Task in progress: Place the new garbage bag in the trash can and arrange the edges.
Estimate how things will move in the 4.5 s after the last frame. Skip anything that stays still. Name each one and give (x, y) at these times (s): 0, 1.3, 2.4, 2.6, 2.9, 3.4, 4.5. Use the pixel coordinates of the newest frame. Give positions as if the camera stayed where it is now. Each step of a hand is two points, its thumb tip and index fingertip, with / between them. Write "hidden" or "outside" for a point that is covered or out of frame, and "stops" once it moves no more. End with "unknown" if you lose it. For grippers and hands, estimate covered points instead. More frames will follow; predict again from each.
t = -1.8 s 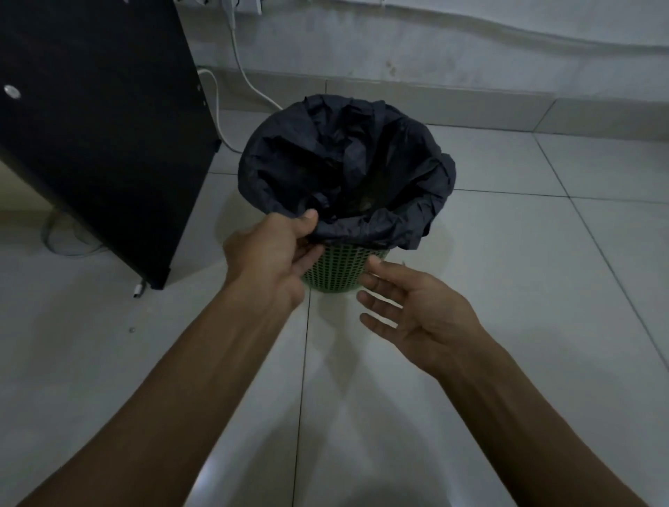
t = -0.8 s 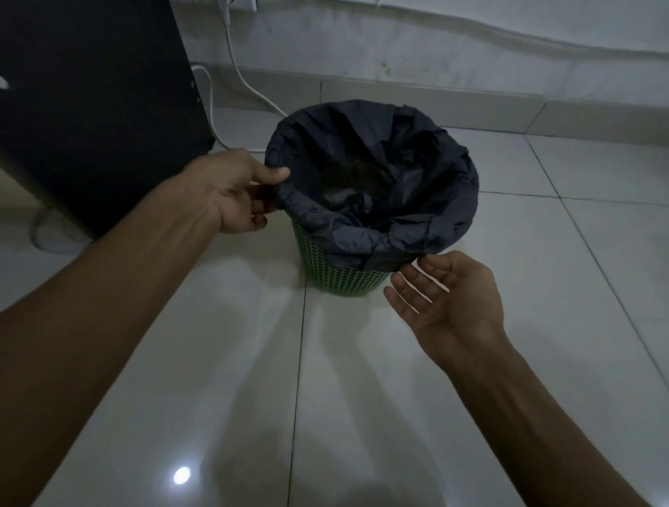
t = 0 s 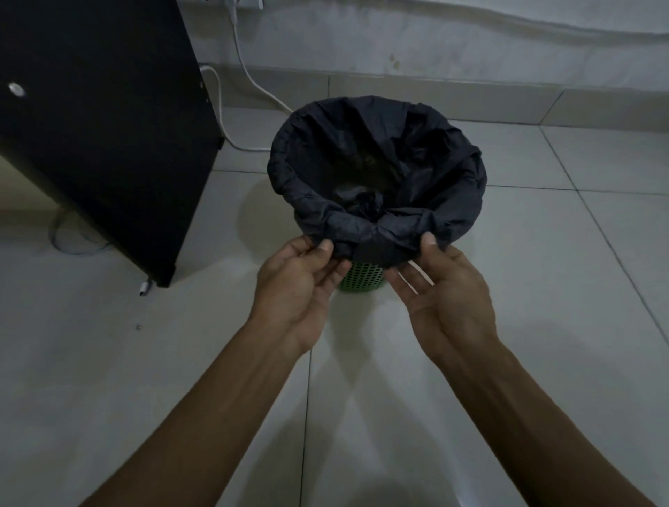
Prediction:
black garbage bag: (376, 180) (368, 174) (375, 175) (378, 173) (373, 176) (364, 175) (355, 177)
green mesh trash can: (362, 275) (359, 271) (367, 272) (364, 272) (359, 275) (345, 276) (357, 279)
left hand: (334, 243)/(337, 234) (341, 226)/(333, 217) (343, 239)/(346, 240) (336, 235)/(336, 236) (328, 226)/(335, 230) (329, 221)/(325, 213) (358, 234)/(353, 233)
right hand: (417, 236)/(409, 234) (420, 225)/(410, 236) (407, 218)/(407, 218) (400, 220)/(400, 217) (390, 224)/(393, 222) (378, 238)/(378, 240) (377, 225)/(376, 244)

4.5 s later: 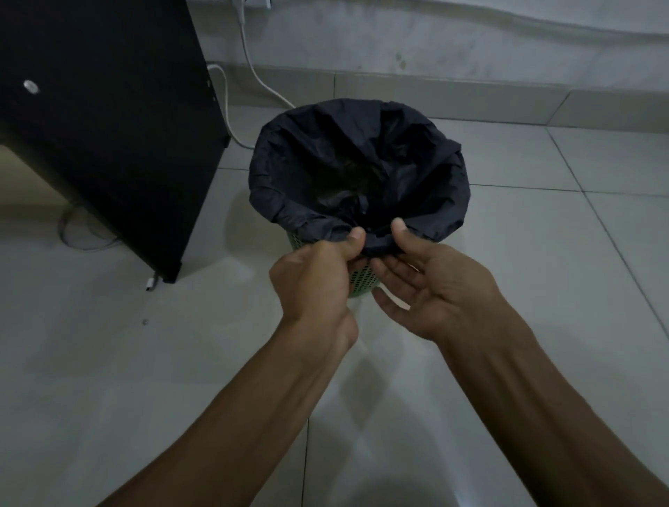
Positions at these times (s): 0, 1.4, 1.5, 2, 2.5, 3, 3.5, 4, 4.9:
black garbage bag: (361, 176) (352, 175) (350, 175) (350, 171) (346, 167) (365, 176) (362, 176) (362, 179) (370, 178)
green mesh trash can: (362, 277) (346, 271) (343, 270) (336, 263) (337, 259) (344, 267) (353, 273) (354, 272) (365, 281)
left hand: (363, 232)/(358, 231) (308, 210)/(305, 212) (294, 205)/(291, 204) (274, 196)/(271, 214) (300, 193)/(294, 194) (281, 190)/(296, 198) (318, 227)/(329, 220) (336, 235)/(351, 231) (360, 252)/(372, 249)
right hand: (382, 223)/(380, 242) (432, 209)/(417, 234) (448, 209)/(434, 234) (401, 241)/(408, 237) (418, 241)/(415, 244) (407, 240)/(407, 240) (393, 243)/(394, 234) (381, 252)/(384, 244) (377, 259)/(386, 252)

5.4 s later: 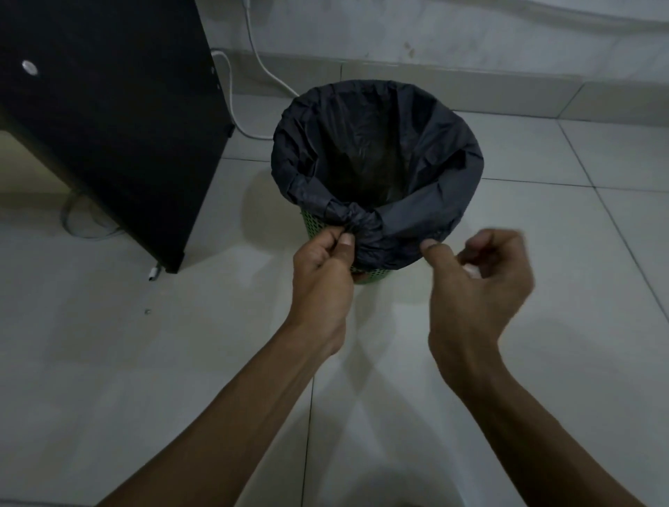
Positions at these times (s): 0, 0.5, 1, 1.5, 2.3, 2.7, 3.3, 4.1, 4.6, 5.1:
black garbage bag: (376, 171) (377, 167) (392, 163) (385, 163) (389, 160) (384, 162) (378, 158) (368, 162) (371, 161) (359, 159)
green mesh trash can: (369, 274) (373, 270) (368, 268) (376, 265) (379, 270) (369, 265) (369, 257) (358, 262) (361, 260) (351, 260)
left hand: (348, 236)/(374, 223) (342, 230)/(346, 235) (360, 199)/(352, 206) (368, 211)/(359, 210) (373, 219)/(372, 214) (354, 228)/(350, 213) (338, 206)/(338, 193) (325, 204)/(327, 187) (323, 204)/(324, 190) (325, 192)/(327, 212)
right hand: (432, 238)/(465, 239) (392, 227)/(395, 215) (395, 234)/(393, 216) (408, 241)/(421, 249) (416, 206)/(404, 208) (431, 202)/(411, 227) (453, 205)/(428, 204) (427, 223)/(422, 218) (425, 196)/(426, 202) (378, 213)/(373, 216)

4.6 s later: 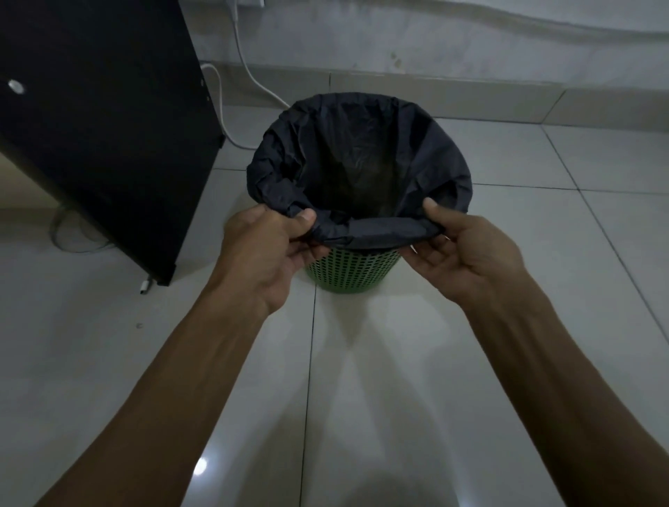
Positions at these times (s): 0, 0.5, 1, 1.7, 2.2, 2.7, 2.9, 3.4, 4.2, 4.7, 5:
black garbage bag: (359, 171) (346, 170) (342, 174) (348, 171) (347, 168) (345, 171) (343, 175) (343, 167) (361, 166) (353, 172) (351, 162)
green mesh trash can: (351, 269) (342, 269) (328, 272) (338, 268) (341, 264) (362, 270) (363, 275) (361, 265) (346, 261) (340, 268) (341, 259)
left hand: (312, 214)/(313, 201) (314, 203)/(317, 222) (302, 209)/(303, 216) (276, 194)/(290, 193) (304, 246)/(295, 217) (359, 237)/(356, 243) (354, 253)/(352, 255) (344, 207)/(341, 220) (317, 205)/(315, 211) (303, 203)/(297, 206) (281, 180)/(283, 183)
right hand: (413, 204)/(414, 209) (367, 222)/(362, 225) (360, 232)/(357, 242) (425, 218)/(409, 218) (427, 221)/(408, 207) (417, 218)/(398, 208) (413, 217)/(389, 213) (403, 218)/(384, 217) (386, 213)/(392, 214) (395, 219)/(393, 236) (420, 207)/(404, 210)

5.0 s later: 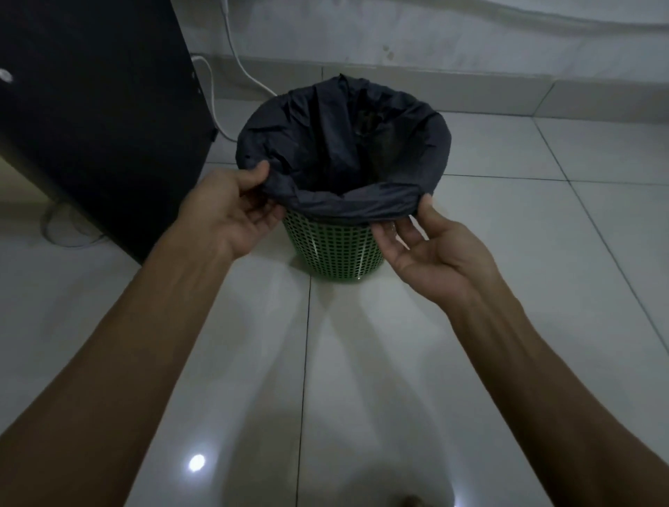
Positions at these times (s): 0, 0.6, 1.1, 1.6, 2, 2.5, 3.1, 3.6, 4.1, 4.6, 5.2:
left hand: (274, 170)/(277, 173) (274, 171)/(277, 166) (267, 166)/(276, 177) (286, 188)/(298, 188) (284, 213)/(291, 213) (315, 228)/(297, 217) (300, 216)/(297, 211) (315, 199)/(310, 196) (328, 204)/(321, 196) (328, 207)/(322, 208) (279, 178)/(279, 182)
right hand: (412, 195)/(396, 198) (418, 210)/(403, 207) (406, 186)/(394, 189) (406, 196)/(388, 194) (395, 204)/(373, 199) (396, 202)/(374, 197) (361, 220)/(360, 202) (364, 217)/(366, 220) (363, 204)/(370, 208) (367, 207)/(374, 211) (416, 193)/(407, 211)

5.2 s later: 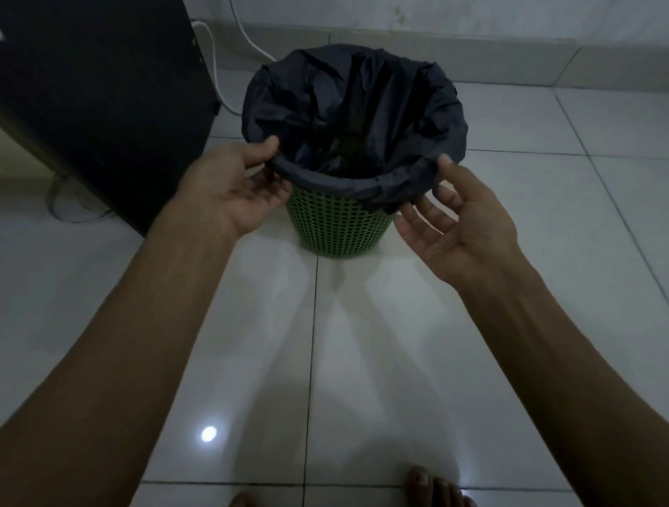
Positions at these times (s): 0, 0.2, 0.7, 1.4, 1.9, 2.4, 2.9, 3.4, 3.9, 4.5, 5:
black garbage bag: (354, 124) (353, 129) (352, 124) (347, 123) (359, 122) (360, 126) (367, 127) (362, 126) (360, 126) (357, 112) (357, 161)
green mesh trash can: (338, 223) (333, 223) (346, 230) (344, 228) (357, 228) (348, 229) (354, 231) (353, 229) (351, 229) (357, 135) (357, 173)
left hand: (286, 146)/(286, 151) (271, 128)/(270, 130) (331, 167)/(327, 175) (320, 178)/(310, 160) (346, 181)/(337, 198) (324, 183)/(318, 174) (319, 182)/(312, 168) (319, 181)/(307, 172) (319, 177)/(308, 181) (333, 214)/(329, 197) (286, 149)/(253, 134)
right hand: (431, 161)/(420, 182) (417, 150)/(402, 178) (398, 176)/(387, 175) (410, 167)/(392, 178) (377, 178)/(384, 175) (412, 167)/(407, 184) (437, 161)/(444, 198) (414, 170)/(424, 161) (412, 172)/(424, 158) (423, 177)/(431, 161) (446, 189)/(445, 169)

